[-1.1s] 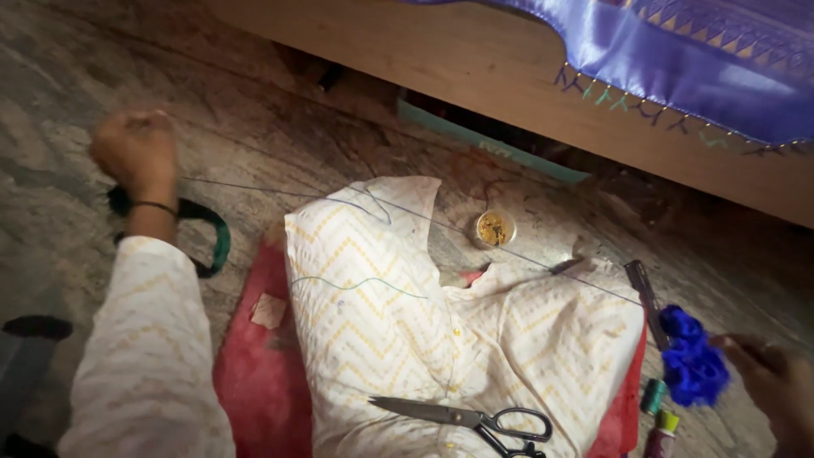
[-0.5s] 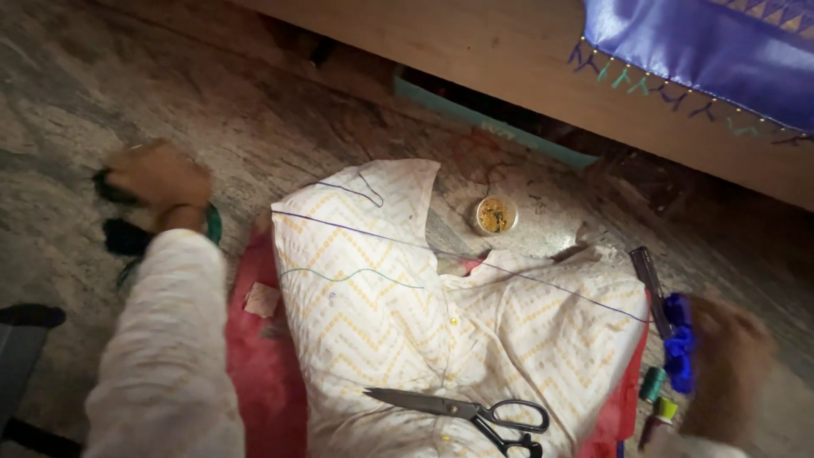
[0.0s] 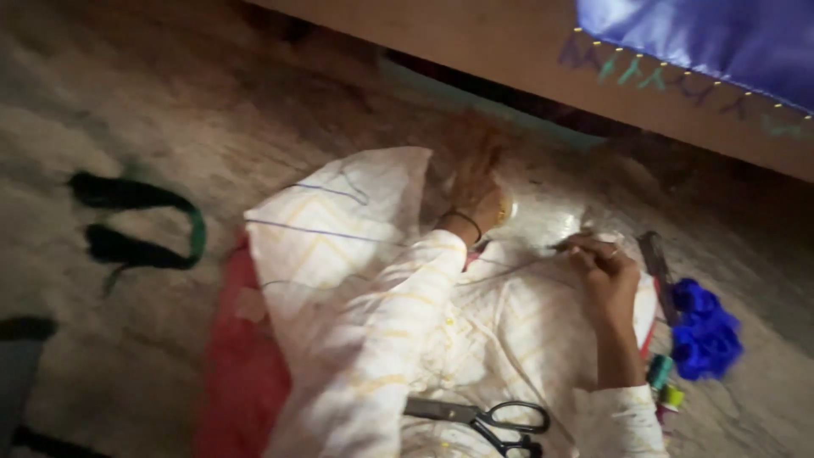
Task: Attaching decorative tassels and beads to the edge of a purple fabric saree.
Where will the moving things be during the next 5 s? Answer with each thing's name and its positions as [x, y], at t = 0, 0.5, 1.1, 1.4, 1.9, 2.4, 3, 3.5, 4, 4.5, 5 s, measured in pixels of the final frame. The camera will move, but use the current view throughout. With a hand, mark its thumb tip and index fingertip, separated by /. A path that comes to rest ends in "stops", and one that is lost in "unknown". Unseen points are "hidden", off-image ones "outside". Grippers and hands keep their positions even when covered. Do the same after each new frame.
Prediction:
long purple thread: [382, 240] [380, 244] [336, 220] [331, 213] [341, 215] [344, 213] [344, 212] [348, 225] [411, 220] [393, 219] [410, 200]
sewing needle: hidden hidden [510, 158] [505, 156] [508, 162] [505, 162] [508, 150] [539, 131] hidden hidden hidden
purple saree: [706, 38] [706, 38] [706, 38] [706, 38] [706, 38] [706, 38] [706, 38] [706, 38] [706, 38] outside outside
left hand: [499, 187]/[498, 166] [494, 188]/[488, 176] [485, 148]/[509, 148] [484, 148]/[508, 150] [486, 150]/[510, 155] [487, 149]/[511, 155] [491, 144]/[510, 148] [521, 140]/[521, 132] [559, 8]/[541, 17] outside/[501, 2] outside
right hand: [577, 250]/[573, 244] [551, 247]/[548, 235] [519, 177]/[523, 171] [514, 179]/[517, 177] [514, 182]/[518, 178] [513, 185]/[520, 183] [512, 173]/[517, 164] [566, 136]/[570, 130] [719, 144]/[723, 134] [519, 47]/[518, 37] [538, 29]/[544, 13]

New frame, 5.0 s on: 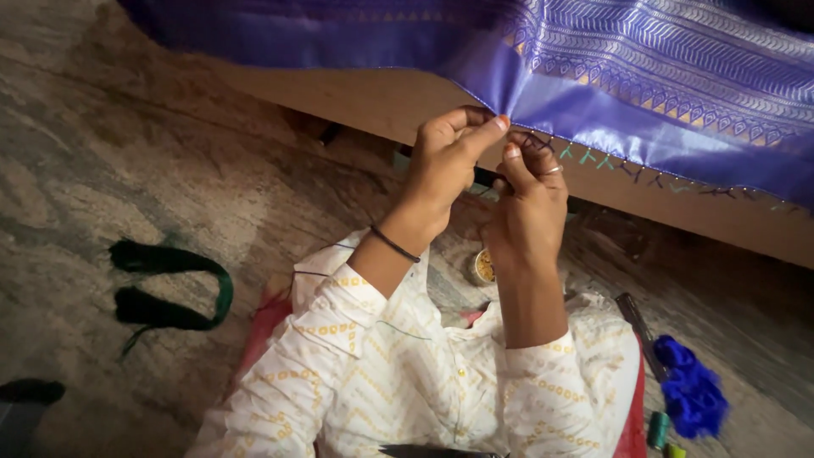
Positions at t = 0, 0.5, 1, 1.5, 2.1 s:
left hand: [500, 121]/[502, 129] [506, 121]/[510, 133] [508, 118]/[510, 138] [509, 115]/[512, 134] [511, 116]/[521, 129]

